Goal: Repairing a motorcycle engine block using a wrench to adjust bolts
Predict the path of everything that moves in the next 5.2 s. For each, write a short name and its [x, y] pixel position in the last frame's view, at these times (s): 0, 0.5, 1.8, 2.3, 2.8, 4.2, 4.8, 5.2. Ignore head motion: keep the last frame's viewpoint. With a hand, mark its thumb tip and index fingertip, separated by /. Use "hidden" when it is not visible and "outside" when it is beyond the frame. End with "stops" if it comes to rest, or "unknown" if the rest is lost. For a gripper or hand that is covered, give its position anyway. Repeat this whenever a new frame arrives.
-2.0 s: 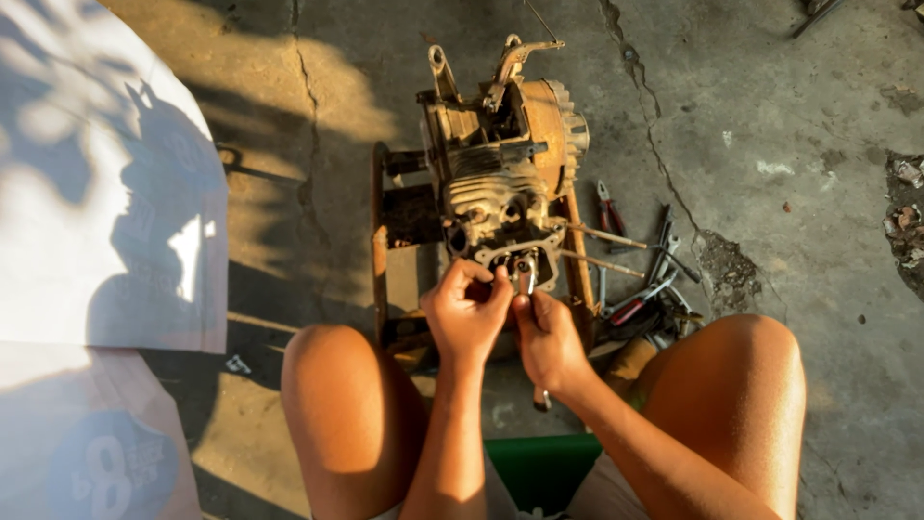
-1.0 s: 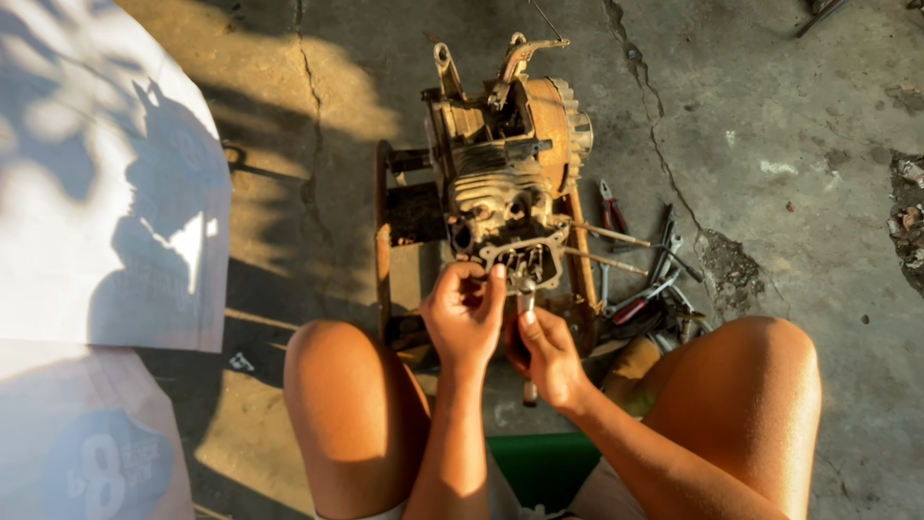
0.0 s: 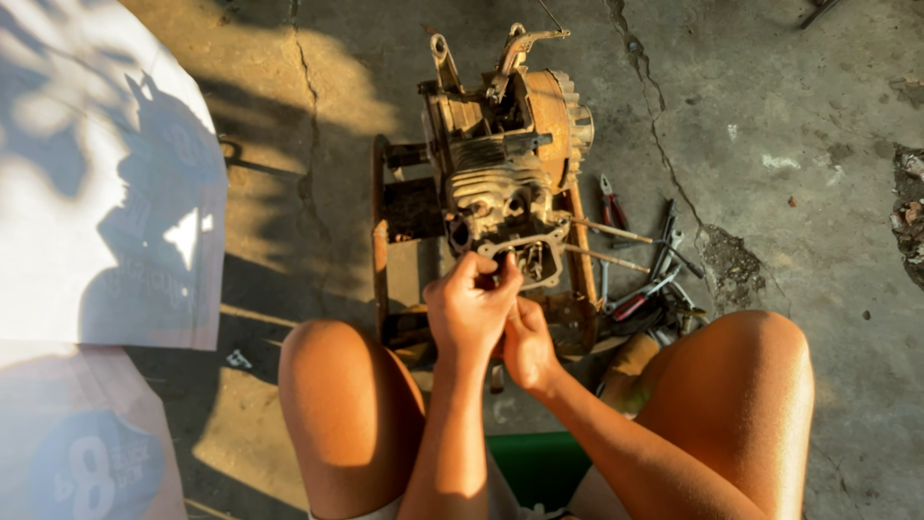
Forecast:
silver socket wrench: [500, 332] [509, 333] [534, 300] [536, 301] [537, 292] hidden [529, 336] [537, 325]
right hand: [506, 289]/[489, 322] [507, 293]/[495, 333] [514, 294]/[546, 326] [519, 296]/[551, 319] [521, 297]/[552, 318] [511, 289]/[506, 324] [523, 305]/[513, 339] [535, 284]/[525, 302]

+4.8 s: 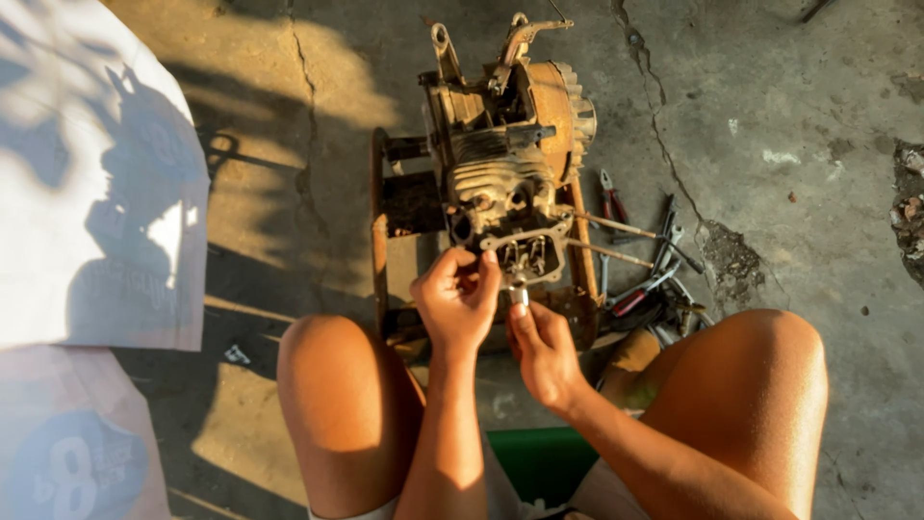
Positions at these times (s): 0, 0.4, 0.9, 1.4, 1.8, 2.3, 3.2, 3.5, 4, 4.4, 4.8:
silver socket wrench: [523, 332] [531, 322] [531, 322] [538, 316] [537, 316] [526, 317] [529, 327] [541, 321] [544, 318] [548, 317] hidden
left hand: [489, 256]/[483, 271] [487, 257]/[480, 276] [487, 257]/[480, 276] [486, 256]/[479, 273] [483, 255]/[475, 270] [487, 257]/[478, 271] [494, 255]/[477, 269] [500, 255]/[465, 245] [507, 254]/[457, 176] [518, 254]/[487, 171] [507, 250]/[523, 221]
right hand: [517, 301]/[507, 336] [529, 280]/[519, 299] [528, 281]/[517, 301] [542, 277]/[529, 301] [542, 281]/[525, 310] [518, 289]/[504, 319] [519, 299]/[511, 337] [516, 304]/[528, 331] [522, 295]/[523, 320] [525, 301]/[524, 324] [523, 288]/[527, 317]

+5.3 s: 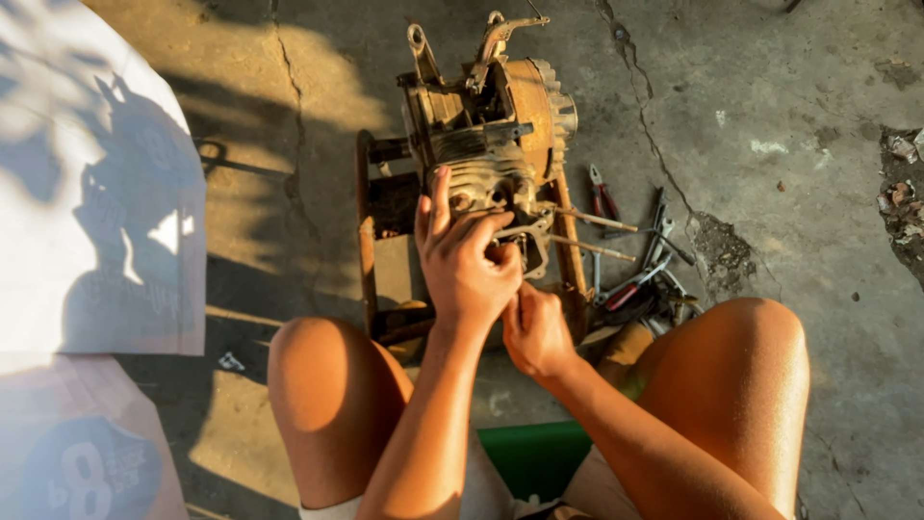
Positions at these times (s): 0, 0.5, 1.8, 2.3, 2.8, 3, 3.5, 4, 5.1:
left hand: [498, 242]/[510, 220] [498, 240]/[510, 220] [498, 245]/[511, 217] [498, 241]/[510, 221] [497, 241]/[510, 222] [500, 241]/[511, 222] [483, 261]/[504, 218] [487, 262]/[502, 222] [495, 262]/[502, 221]
right hand: [510, 291]/[508, 312] [505, 298]/[492, 315] [514, 292]/[529, 308] [513, 287]/[530, 305] [510, 291]/[517, 310] [507, 298]/[520, 314] [527, 283]/[521, 313] [511, 273]/[510, 311] [501, 263]/[496, 299]

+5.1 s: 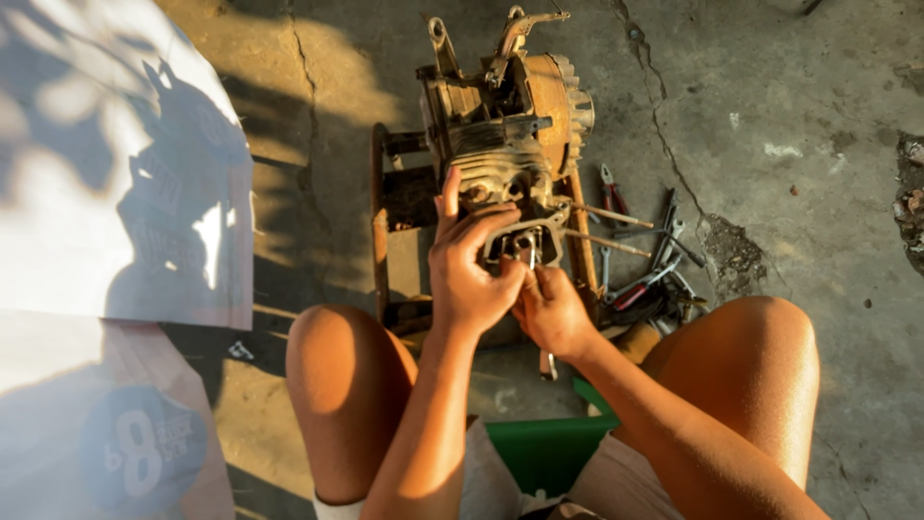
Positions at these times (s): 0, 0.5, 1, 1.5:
right hand: [516, 261]/[509, 297] [538, 281]/[524, 296] stops

